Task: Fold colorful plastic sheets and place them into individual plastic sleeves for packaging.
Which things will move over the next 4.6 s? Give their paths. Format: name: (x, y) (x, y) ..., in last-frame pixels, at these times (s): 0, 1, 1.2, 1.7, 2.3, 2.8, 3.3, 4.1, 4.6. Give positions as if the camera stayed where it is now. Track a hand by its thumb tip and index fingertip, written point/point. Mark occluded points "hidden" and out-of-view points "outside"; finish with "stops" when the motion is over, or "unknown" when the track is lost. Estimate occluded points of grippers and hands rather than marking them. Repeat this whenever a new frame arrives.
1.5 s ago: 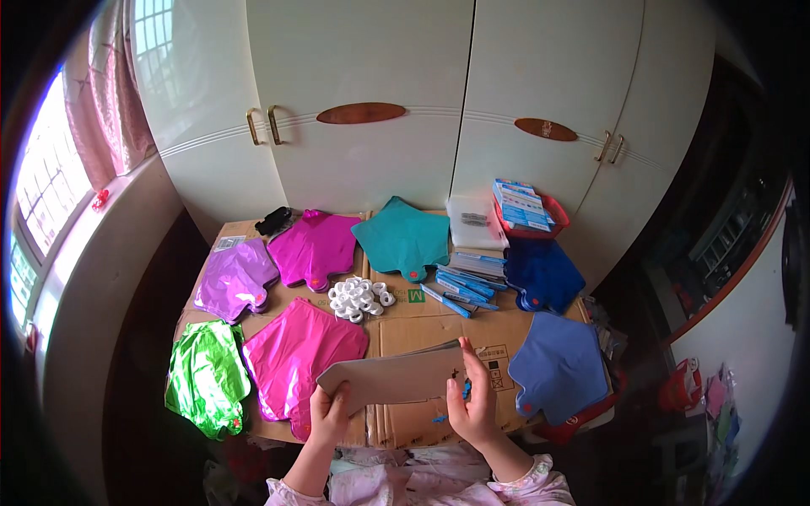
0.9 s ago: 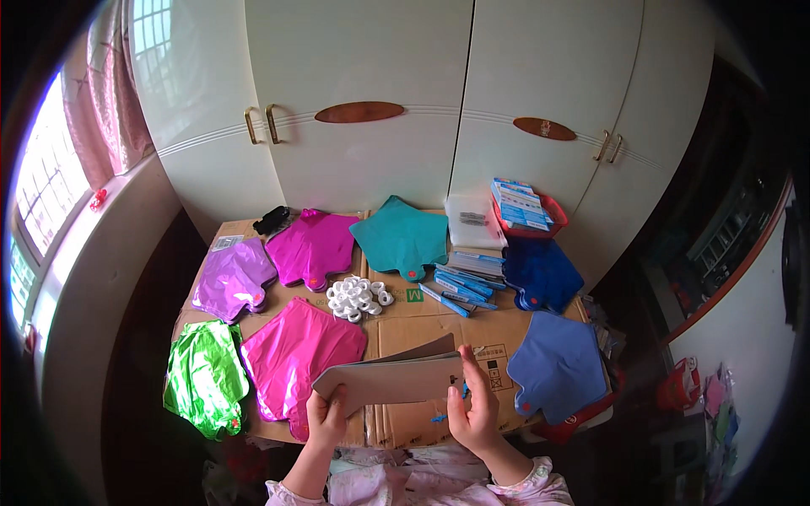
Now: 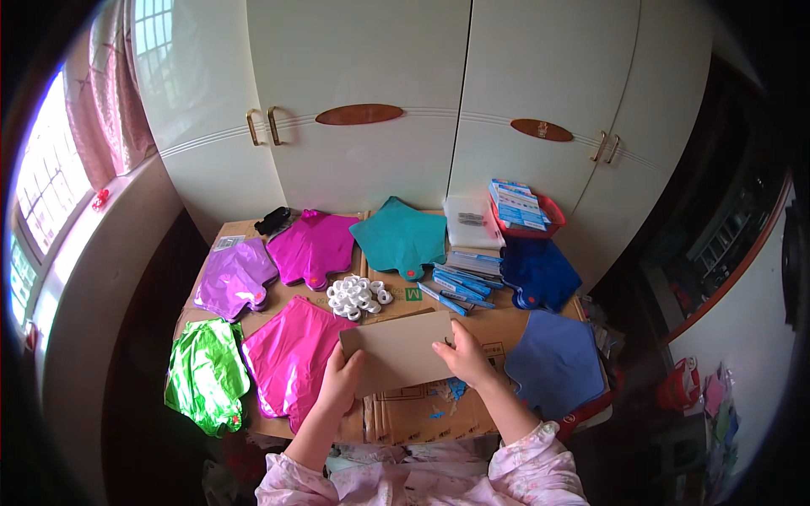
cardboard backing card with blue header: (397, 352) (391, 399) (409, 412) (418, 404) (412, 427) (422, 447) (414, 478) (464, 449) (451, 344)
left hand: (361, 352)/(361, 336) (344, 353)/(359, 356) (387, 372)/(376, 372) (401, 392)/(395, 383) (398, 408)/(401, 400) (402, 448)/(371, 447) (400, 484)/(357, 475) (411, 430)/(436, 424) (410, 360)/(421, 344)
right hand: (434, 342)/(434, 329) (405, 423)/(410, 401) (433, 393)/(421, 369) (431, 365)/(432, 364) (415, 404)/(415, 395) (437, 429)/(448, 425) (441, 480)/(469, 462) (428, 401)/(414, 412) (460, 308)/(462, 307)

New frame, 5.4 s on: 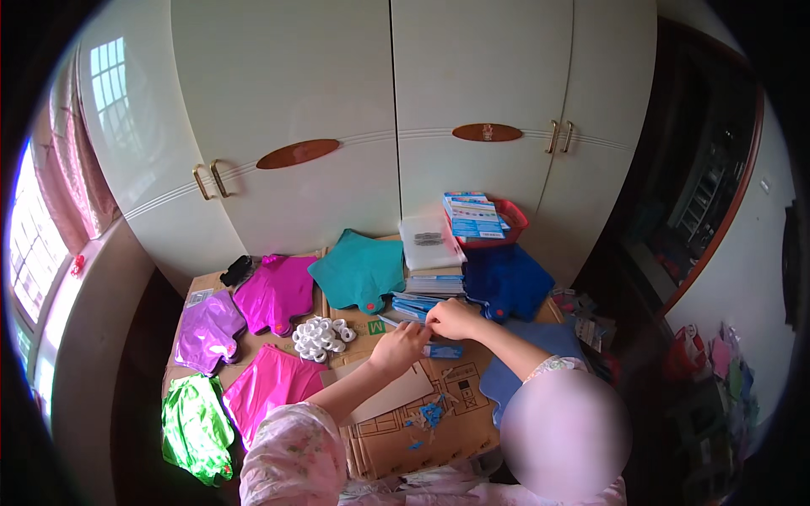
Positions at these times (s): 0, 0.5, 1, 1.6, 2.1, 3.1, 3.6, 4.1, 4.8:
cardboard backing card with blue header: (437, 348) (439, 343) (442, 330) stops
cardboard backing card with blue header: (390, 392) (390, 392) (390, 392) (390, 392) (369, 380) (355, 444) (365, 441) (362, 449) (363, 495)
left hand: (421, 348)/(422, 336) (418, 345)/(416, 339) (420, 332)/(421, 325) (342, 375)/(317, 351) (341, 383)/(343, 366) (350, 403)/(344, 386) (382, 428)/(365, 391) (365, 429)/(364, 421) (383, 501)/(338, 505)
right hand: (430, 325)/(428, 325) (452, 358)/(452, 344) (456, 334)/(462, 315) (426, 381)/(430, 368) (412, 380)/(416, 351) (403, 474)/(385, 441) (389, 405)/(389, 401) (397, 412)/(395, 410) (410, 489)/(418, 487)

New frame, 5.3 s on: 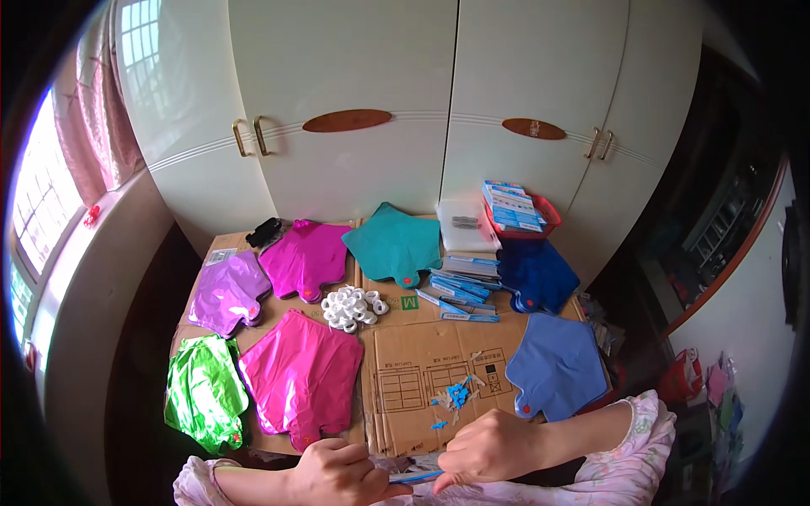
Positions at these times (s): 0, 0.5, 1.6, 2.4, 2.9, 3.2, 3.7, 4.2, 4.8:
cardboard backing card with blue header: (415, 484) (429, 439) (433, 334) (442, 317) (445, 310) stops
pile of blue paper scraps: (457, 396) (457, 396) (457, 396) (457, 396) (457, 396) (457, 396) (454, 403) (432, 413) (409, 446)
left hand: (406, 489)/(357, 485) (357, 429)/(367, 406) (397, 348)/(394, 346) (423, 313)/(425, 308) (424, 305)/(424, 304) (421, 302)/(422, 300) (421, 304)/(422, 301) (426, 357)/(428, 340) (426, 457)/(450, 456)
right hand: (439, 491)/(467, 465) (444, 416)/(431, 416) (463, 304)/(468, 304) (463, 305)/(467, 305) (466, 312)/(467, 310) (456, 349)/(459, 332) (446, 389)/(445, 371) (423, 407)/(420, 384) (419, 424)/(412, 412)

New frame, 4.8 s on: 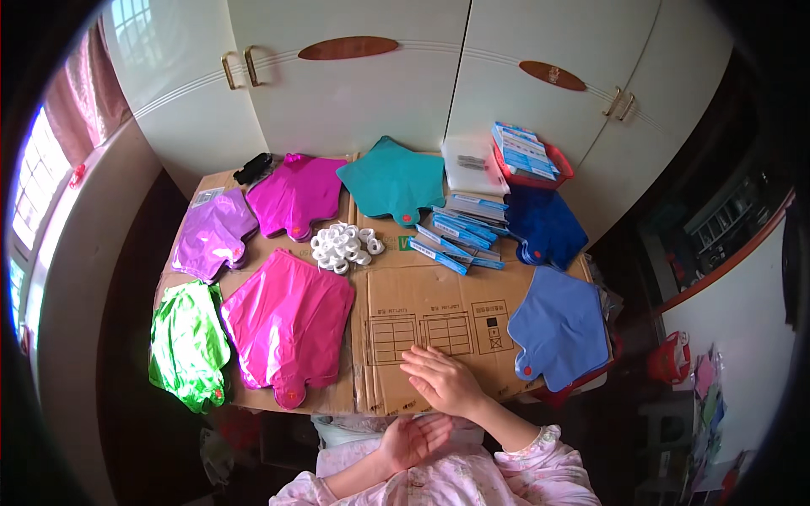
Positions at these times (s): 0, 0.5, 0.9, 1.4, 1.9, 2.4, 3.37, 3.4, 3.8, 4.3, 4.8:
pile of blue paper scraps: (401, 402) (383, 426) (370, 442) hidden hidden hidden hidden hidden hidden hidden hidden
pink foil star balloon: (289, 320) (289, 320) (289, 320) (289, 320) (289, 320) (223, 340) (372, 234) (395, 228) (440, 354) (455, 353) (498, 352)
left hand: (418, 414)/(443, 414) (413, 412)/(434, 409) (362, 421)/(380, 422) (272, 448)/(266, 446) (309, 426)/(304, 425) (250, 397)/(245, 394) (293, 382)/(277, 328) (292, 382)/(277, 329) (351, 369)/(353, 339) (390, 360)/(403, 333) (466, 342)/(479, 322)
right hand: (412, 379)/(405, 365) (398, 441)/(395, 432) (422, 424)/(416, 425) (404, 436)/(400, 434) (285, 389)/(276, 365) (267, 373)/(269, 372) (470, 224)/(446, 194) (497, 223)/(474, 188) (404, 398)/(402, 388) (510, 346)/(522, 333) (519, 338)/(524, 337)

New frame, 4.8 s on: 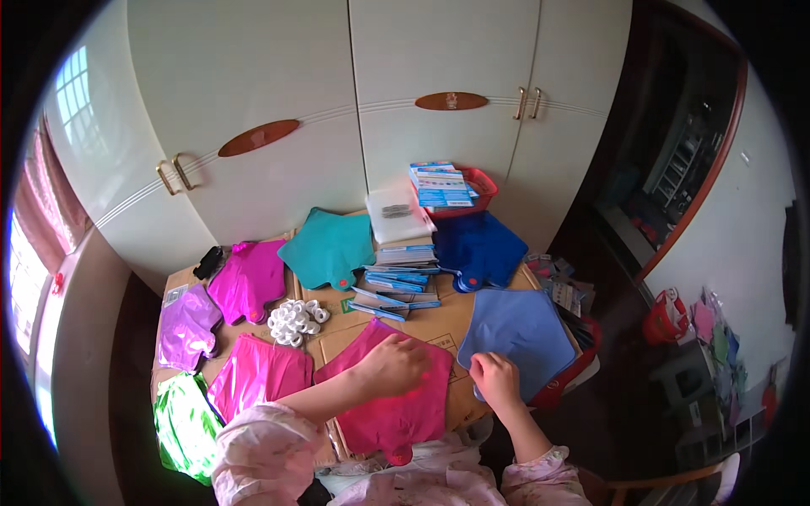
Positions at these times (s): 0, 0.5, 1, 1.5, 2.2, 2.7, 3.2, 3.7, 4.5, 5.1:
light blue foil star balloon: (516, 339) (519, 339) (520, 338) (528, 332) (501, 234) (490, 247) (495, 250) (447, 241) (353, 225) (343, 246)
dark blue foil star balloon: (478, 249) (478, 249) (478, 249) (478, 249) (478, 249) (478, 249) (447, 237) (506, 235) (302, 238) hidden
teal foil star balloon: (327, 248) (327, 248) (327, 248) (327, 248) (327, 248) (327, 248) (327, 248) (327, 248) (327, 248) (293, 245)
left hand: (421, 380)/(428, 360) (446, 363)/(452, 351) (465, 358)/(470, 348) (465, 367)/(474, 350) (438, 316)/(439, 304) (427, 272)/(424, 264) (440, 267)/(438, 261) (447, 281)/(446, 277) (291, 288)/(287, 286) (307, 288)/(303, 275)
right hand: (473, 364)/(478, 361) (476, 359)/(479, 354) (477, 355)/(484, 355) (568, 337)/(575, 339) (464, 266)/(465, 262) (446, 265)/(450, 262) (452, 260)/(459, 258) (554, 229)/(553, 231) (318, 269)/(322, 268) (316, 275)/(323, 272)

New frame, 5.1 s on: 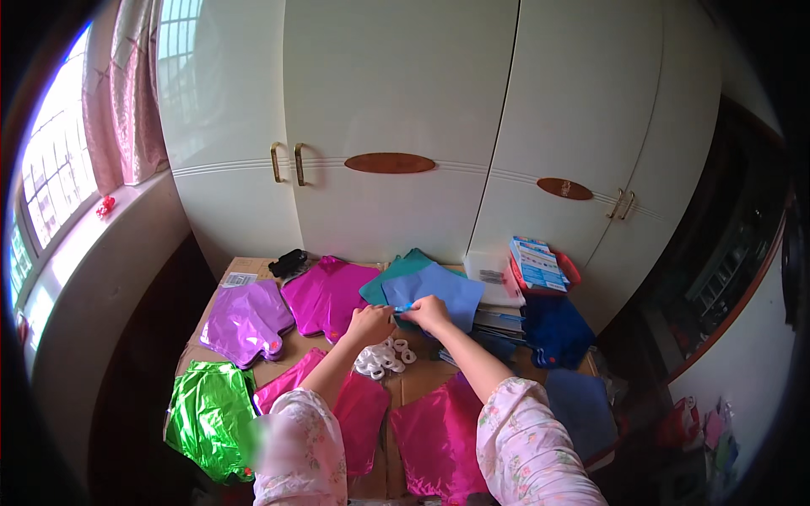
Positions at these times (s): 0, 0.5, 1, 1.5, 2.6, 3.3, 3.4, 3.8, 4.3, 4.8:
light blue foil star balloon: (435, 295) (419, 197) (353, 295) (351, 295) (311, 238) (271, 313) (271, 314) (278, 312) (309, 298) (221, 298)
dark blue foil star balloon: hidden hidden (300, 294) (296, 294) (261, 223) (220, 328) (220, 329) (224, 325) (207, 319) (180, 308)
teal foil star balloon: (390, 278) (347, 283) (305, 287) (304, 288) (316, 185) (228, 321) (227, 322) (233, 322) (223, 300) (212, 270)
magenta foil star balloon: (328, 293) (328, 293) (328, 293) (287, 293) hidden hidden hidden hidden hidden (175, 297)
lilac foil star balloon: (246, 320) (246, 320) (246, 320) (246, 320) (246, 320) (246, 320) (246, 320) (217, 323) (247, 281) (180, 285)
left hand: (393, 324)/(391, 311) (309, 318)/(311, 310) (299, 332)/(298, 314) (302, 324)/(306, 320) (257, 329)/(258, 321) (232, 359)/(229, 349) (232, 361)/(228, 349) (235, 352)/(234, 348) (246, 356)/(240, 338) (208, 366)/(207, 358)
right hand: (403, 315)/(410, 314) (420, 221)/(412, 218) (315, 327)/(317, 327) (313, 319)/(317, 315) (287, 277)/(286, 279) (254, 361)/(257, 358) (252, 361)/(255, 358) (248, 344)/(252, 342) (272, 297)/(274, 298) (226, 339)/(220, 338)

